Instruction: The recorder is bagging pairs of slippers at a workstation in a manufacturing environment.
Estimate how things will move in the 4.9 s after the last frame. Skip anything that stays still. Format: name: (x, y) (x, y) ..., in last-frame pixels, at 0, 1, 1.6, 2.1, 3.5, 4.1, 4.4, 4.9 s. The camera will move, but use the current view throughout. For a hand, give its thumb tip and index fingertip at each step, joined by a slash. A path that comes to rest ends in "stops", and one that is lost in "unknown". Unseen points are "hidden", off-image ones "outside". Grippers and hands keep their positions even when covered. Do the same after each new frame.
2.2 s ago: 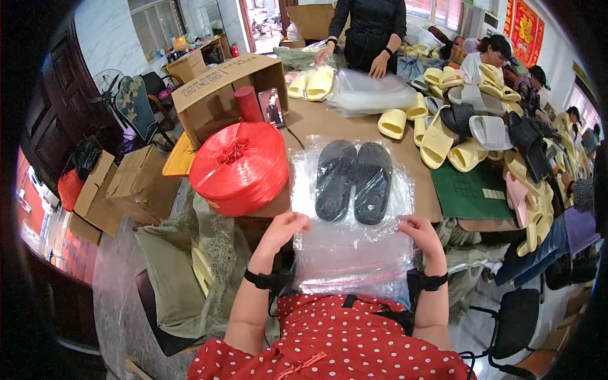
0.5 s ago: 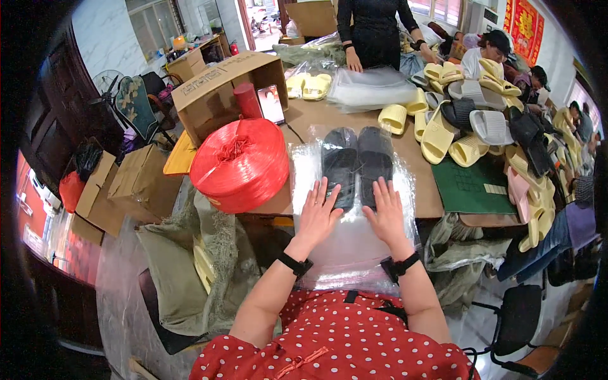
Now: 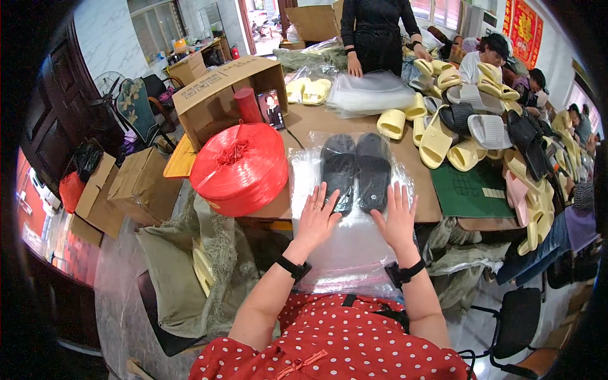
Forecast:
black slippers in a clear bag: (355, 173) hidden (355, 170) (356, 178) (168, 169) (183, 252) (193, 233) (197, 268)
right hand: (374, 211)/(392, 186) (378, 229)/(386, 219) (385, 192)/(376, 200) (379, 200)/(374, 199) (362, 237)/(365, 228) (370, 229)/(372, 224) stops

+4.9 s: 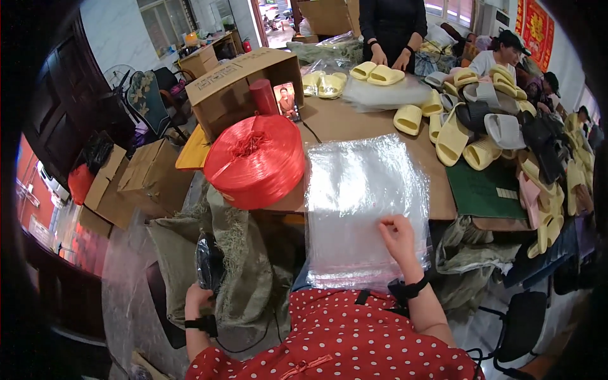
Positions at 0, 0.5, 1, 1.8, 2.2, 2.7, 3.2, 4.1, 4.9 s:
black slippers in a clear bag: (208, 261) (213, 238) stops
pair of yellow slippers: (464, 143) (464, 143) (464, 143) (467, 144) (451, 141) (461, 125) (377, 157) (348, 199) (384, 172)
left hand: (211, 293)/(208, 291) (222, 244)/(227, 244) (213, 238)/(207, 232) (350, 217)/(350, 199) (343, 220)/(341, 202) (348, 217)/(347, 199) (350, 218)/(347, 199) (332, 203)/(340, 194) (349, 218)/(347, 200)
right hand: (382, 226)/(384, 223) (385, 228)/(387, 224) (383, 228)/(385, 224) (459, 146)/(467, 155) (435, 145)/(437, 154) (467, 136)/(465, 140) (403, 171)/(396, 181) (352, 208)/(349, 190) (403, 178)/(400, 159)

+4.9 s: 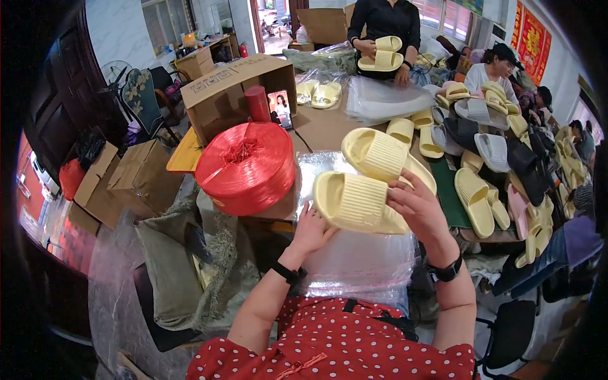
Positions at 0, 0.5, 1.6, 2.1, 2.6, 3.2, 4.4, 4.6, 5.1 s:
pair of yellow slippers: (375, 184) (374, 199) (418, 218) (435, 237) (426, 240) (384, 250) (361, 188) stops
clear plastic bag: (356, 226) (356, 226) (348, 187) (360, 186) (359, 185) (362, 196) (359, 209) stops
left hand: (338, 227)/(337, 209) (339, 227)/(335, 207) (344, 207)/(338, 181) (352, 233)/(356, 214) (345, 225)/(349, 210) (358, 225)/(363, 219) (306, 242)/(316, 221) (322, 251)/(330, 242) (318, 254)/(322, 247)
right hand: (394, 190)/(390, 171) (369, 202)/(380, 194) (422, 223)/(423, 221) (436, 242)/(439, 231) (426, 244)/(429, 234) (383, 254)/(389, 251) (423, 245)/(429, 230) (412, 247)/(411, 228) (411, 251)/(411, 244)

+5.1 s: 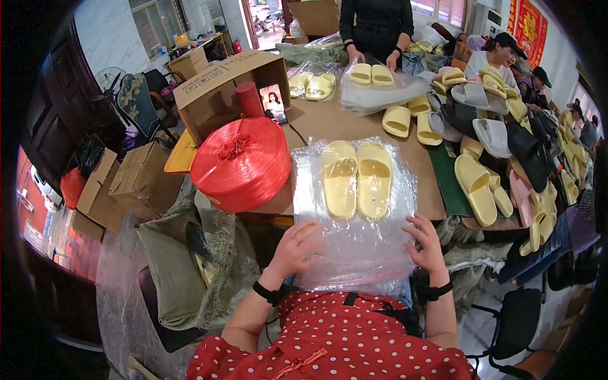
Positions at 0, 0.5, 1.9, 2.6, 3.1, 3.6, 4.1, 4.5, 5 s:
pair of yellow slippers: (356, 180) (357, 184) (356, 181) (355, 184) (355, 185) (359, 179) (366, 182) (383, 190) (387, 193)
clear plastic bag: (355, 200) (357, 190) (355, 186) (355, 184) (355, 185) (359, 179) (366, 180) (387, 188) (390, 192)
left hand: (316, 247)/(319, 240) (303, 224)/(309, 225) unknown
right hand: (411, 241)/(410, 234) (417, 223)/(420, 225) (355, 221)/(357, 198) (374, 220)/(382, 200) (375, 220)/(383, 200) (377, 220)/(385, 199) (388, 218)/(418, 196) (391, 230)/(404, 211) (395, 225)/(403, 216)

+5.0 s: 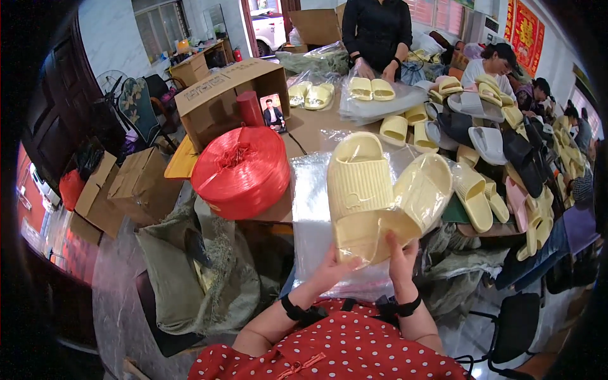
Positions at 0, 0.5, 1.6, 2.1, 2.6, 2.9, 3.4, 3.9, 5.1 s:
pair of yellow slippers: (382, 201) (146, 202) (189, 274) stops
clear plastic bag: (385, 199) (149, 203) (190, 276) stops
pair of yellow slippers: (479, 197) (479, 197) (475, 190) (465, 196) (453, 197) (443, 201) (360, 206) (427, 218) (425, 234)
clear plastic bag: hidden (348, 221) (348, 221) (348, 221) (350, 210) (351, 202) (350, 197) (347, 193) (349, 183)
left hand: (358, 261)/(351, 233) (173, 245)/(158, 238) (196, 276)/(190, 278) (327, 243)/(323, 214) (341, 223)/(340, 202) (342, 219)/(341, 197) (341, 220)/(341, 200) (341, 216)/(340, 193) (342, 213)/(344, 209)
right hand: (390, 232)/(398, 223) (379, 236)/(383, 221) (471, 203)/(485, 197) (468, 195)/(478, 197) (457, 195)/(466, 201) (452, 203)/(457, 206) (359, 205)/(368, 208) (434, 222)/(436, 226) (429, 242)/(433, 231)

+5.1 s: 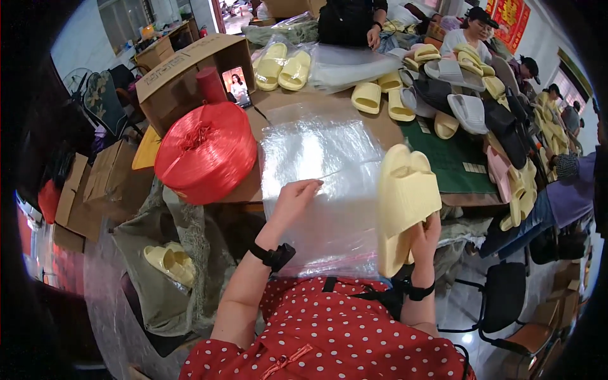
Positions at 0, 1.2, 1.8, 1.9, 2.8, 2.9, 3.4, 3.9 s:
pair of yellow slippers: (407, 206) (336, 173) (325, 165) (327, 159) (326, 162) (327, 162) (330, 150) (329, 155)
clear plastic bag: (321, 154) (327, 181) (324, 184) (325, 185) (327, 185) (328, 183) (329, 160) (327, 158)
left hand: (316, 186)/(318, 182) (341, 236)/(360, 216) (330, 251)/(351, 238) (324, 251)/(345, 236) (284, 217)/(282, 221) (278, 216)/(279, 220) (270, 197)/(276, 191) (282, 203)/(282, 182)
right hand: (411, 214)/(415, 202) (340, 188)/(340, 185) (324, 163)/(332, 165) (325, 155)/(333, 157) (380, 199)/(379, 205) (376, 206)/(375, 208) (392, 171)/(390, 167) (383, 187)/(385, 167)

